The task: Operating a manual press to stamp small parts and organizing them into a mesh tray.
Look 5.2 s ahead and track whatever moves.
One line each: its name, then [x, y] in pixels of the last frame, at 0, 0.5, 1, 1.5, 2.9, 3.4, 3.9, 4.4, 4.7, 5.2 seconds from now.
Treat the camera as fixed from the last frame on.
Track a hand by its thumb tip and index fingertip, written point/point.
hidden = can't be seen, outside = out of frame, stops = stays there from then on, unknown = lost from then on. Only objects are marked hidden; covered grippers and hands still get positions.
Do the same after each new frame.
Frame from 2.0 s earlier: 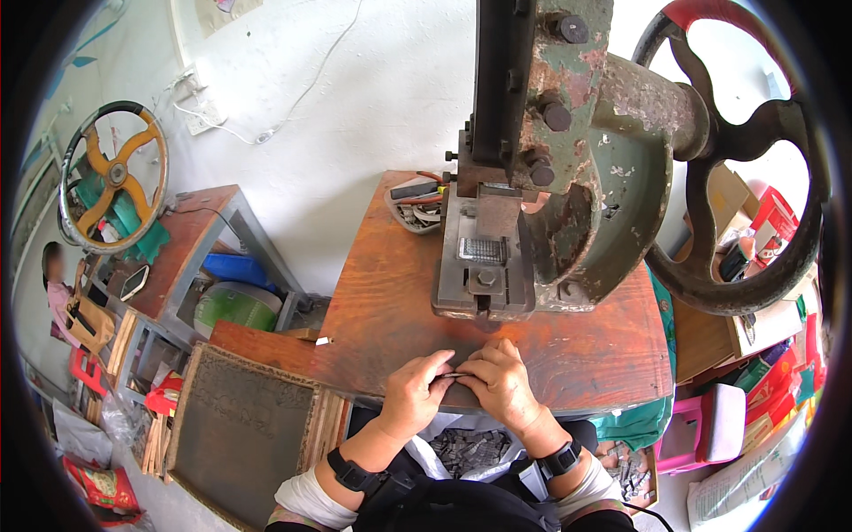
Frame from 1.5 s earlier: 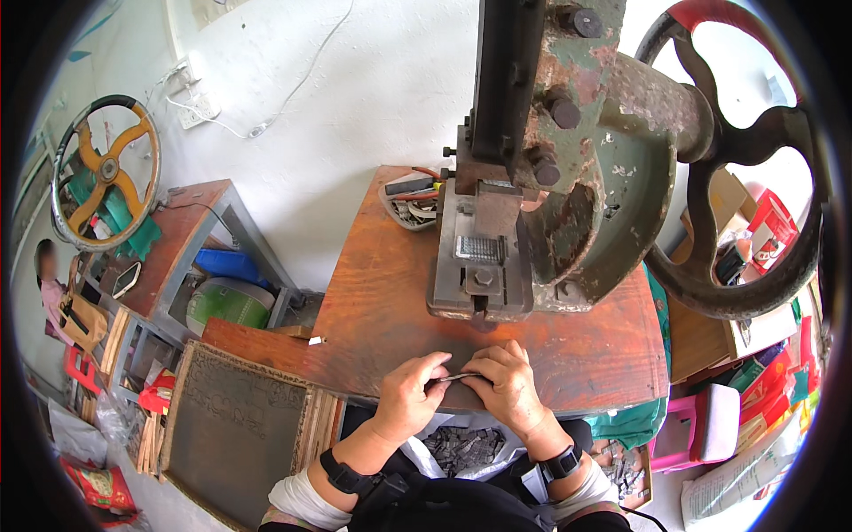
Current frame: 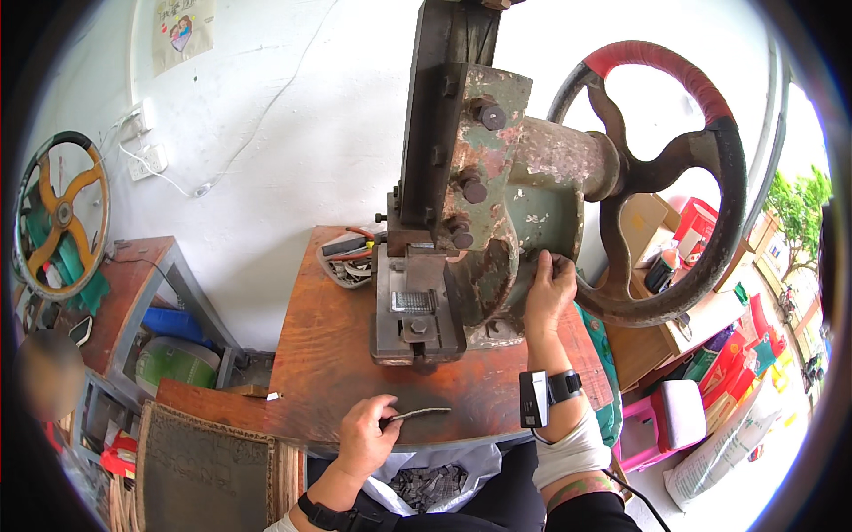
thin gray metal strip: [415, 412] [415, 412] [399, 416] [397, 416] [396, 414] [401, 414] [403, 413] [396, 412] [405, 412] [411, 409]
left hand: [398, 421]/[393, 402] [397, 421]/[393, 402] [400, 419]/[391, 394] [400, 418]/[392, 392] [402, 415]/[393, 388] [407, 417]/[399, 387] [400, 418]/[400, 389] [402, 418]/[393, 380] [404, 416]/[394, 379] [403, 415]/[399, 406]
right hand: [545, 250]/[543, 259] [541, 288]/[537, 292] [409, 414]/[412, 404] [407, 405]/[411, 398] [412, 417]/[404, 407] [414, 415]/[408, 399] [413, 411]/[409, 398] [412, 413]/[404, 403] [415, 413]/[409, 400] [423, 412]/[419, 397]

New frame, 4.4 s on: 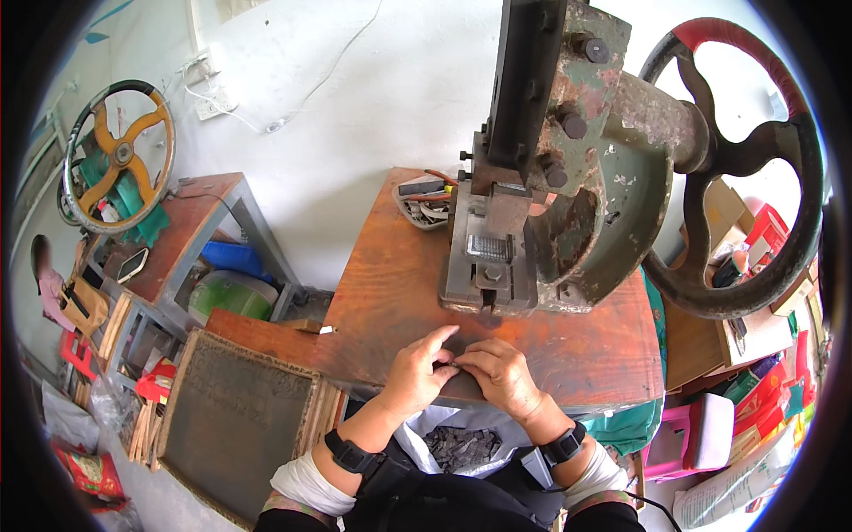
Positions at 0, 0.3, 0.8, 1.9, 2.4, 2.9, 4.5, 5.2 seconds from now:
thin gray metal strip: [451, 363] [460, 364] [467, 362] [495, 346] stops
empty wood-framed mesh tray: [237, 426] [237, 426] [237, 426] [242, 425] [240, 423] [239, 420] [182, 374] [286, 319]
left hand: [456, 371]/[454, 329] [458, 369]/[455, 328] [457, 367]/[455, 358] [198, 478]/[199, 481] [203, 479]/[202, 481] [203, 478]/[204, 482] [152, 429]/[141, 414] [275, 306]/[252, 317]
right hand: [466, 367]/[461, 355] [470, 367]/[467, 352] [478, 367]/[477, 350] [571, 291]/[568, 284] [574, 284]/[580, 276] [569, 273]/[577, 267] [639, 219]/[633, 217] [614, 327]/[609, 326]

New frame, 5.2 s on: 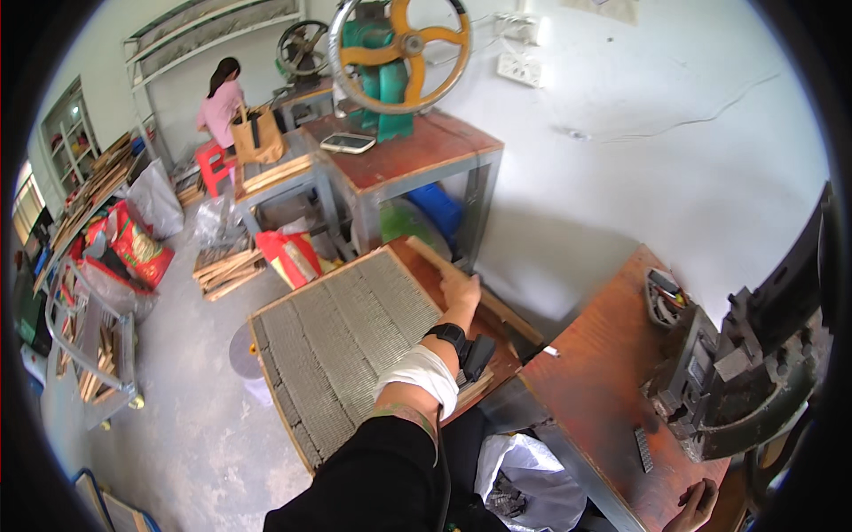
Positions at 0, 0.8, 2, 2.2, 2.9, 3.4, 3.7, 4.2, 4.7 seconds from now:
empty wood-framed mesh tray: [477, 298] [489, 317] stops
left hand: [474, 280]/[442, 272] [371, 453]/[367, 413] [313, 408]/[300, 383] [318, 394]/[307, 373] [265, 363]/[259, 355] [276, 387]/[269, 372] [301, 447]/[302, 437] [308, 450]/[313, 439] [314, 457]/[321, 445]
right hand: [703, 484]/[700, 482] [650, 443]/[653, 438] [658, 453]/[662, 448] [639, 453]/[647, 446] [650, 449]/[659, 438] [538, 455]/[538, 447] [333, 471]/[321, 459] stops

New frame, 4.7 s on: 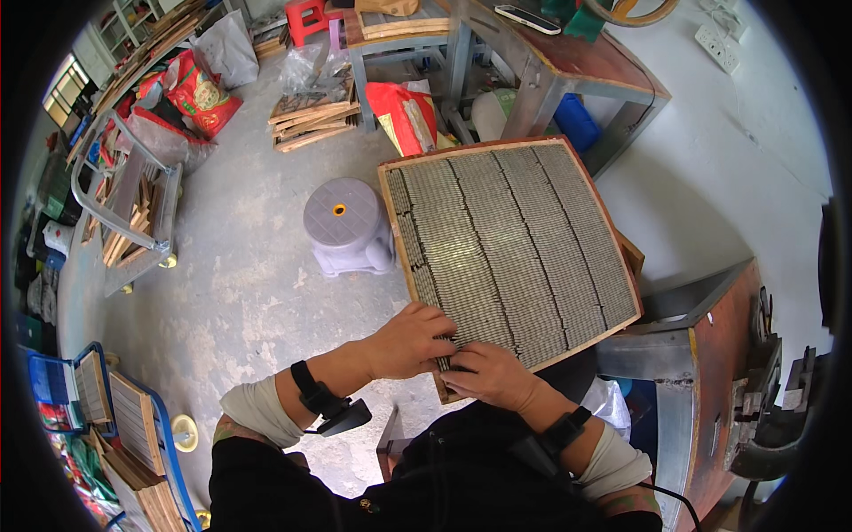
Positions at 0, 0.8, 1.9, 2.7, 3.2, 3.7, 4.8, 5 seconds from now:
stack of gray metal strips: [445, 362] [453, 352] [702, 457] [700, 433] [712, 440] stops
stack of gray metal strips: hidden hidden hidden hidden [434, 355] [431, 345] [445, 345] [495, 335]
left hand: [435, 368]/[451, 355] [435, 354]/[440, 337] [690, 449]/[697, 445] [702, 392]/[714, 382] [421, 346]/[432, 337] [426, 347]/[437, 341] [423, 347]/[437, 337] [474, 336]/[486, 323]
right hand: [459, 387]/[448, 375] [458, 383]/[465, 348] [692, 463]/[710, 457] [691, 451]/[711, 441] [656, 417]/[667, 414] [442, 375]/[438, 361] [460, 354]/[464, 348] [508, 355]/[516, 344]

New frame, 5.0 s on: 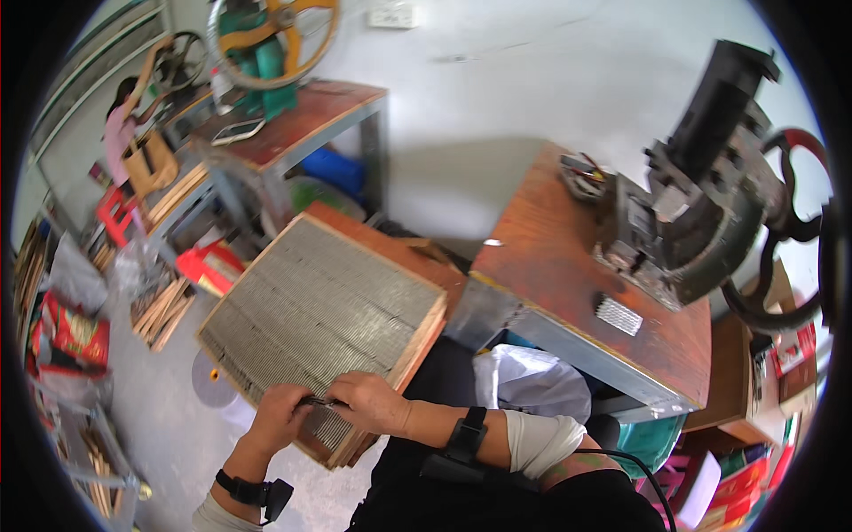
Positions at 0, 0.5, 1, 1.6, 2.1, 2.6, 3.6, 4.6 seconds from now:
stack of gray metal strips: [321, 400] [617, 338] [612, 333] hidden hidden hidden hidden hidden
left hand: [313, 410]/[313, 395] [598, 336]/[608, 322] [597, 335]/[613, 307] [599, 338]/[609, 314] [618, 325]/[615, 309] [593, 313]/[594, 279] [274, 424]/[262, 397] [278, 423]/[275, 405]
right hand: [339, 408]/[336, 397] [620, 351]/[626, 337] [613, 349]/[634, 315] [607, 345]/[620, 312] [625, 330]/[628, 298] [612, 345]/[629, 301] [292, 420]/[286, 415] [274, 415]/[273, 399]

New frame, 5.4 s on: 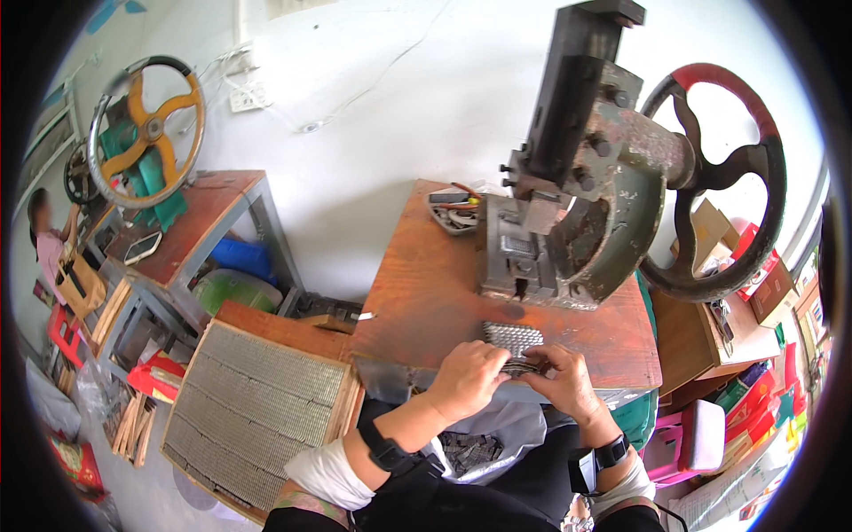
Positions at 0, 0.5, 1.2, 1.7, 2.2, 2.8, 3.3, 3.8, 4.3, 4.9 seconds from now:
stack of gray metal strips: [513, 336] [516, 345] [509, 341] [507, 338] [506, 337] [506, 337] [505, 334] [505, 338] [496, 337] [507, 248]
left hand: [504, 377]/[506, 360] [505, 372]/[507, 323] [501, 366]/[501, 322] [498, 360]/[498, 321] [494, 359]/[498, 322] [492, 360]/[498, 323] [492, 360]/[495, 322] [498, 360]/[500, 318] [499, 354]/[486, 326] [517, 252]/[494, 241]
right hand: [524, 377]/[525, 352] [525, 370]/[521, 323] [515, 363]/[523, 316] [522, 356]/[531, 335] [521, 351]/[531, 336] [518, 355]/[529, 333] [518, 351]/[528, 334] [525, 350]/[531, 337] [527, 350]/[533, 338] [519, 353]/[524, 344]

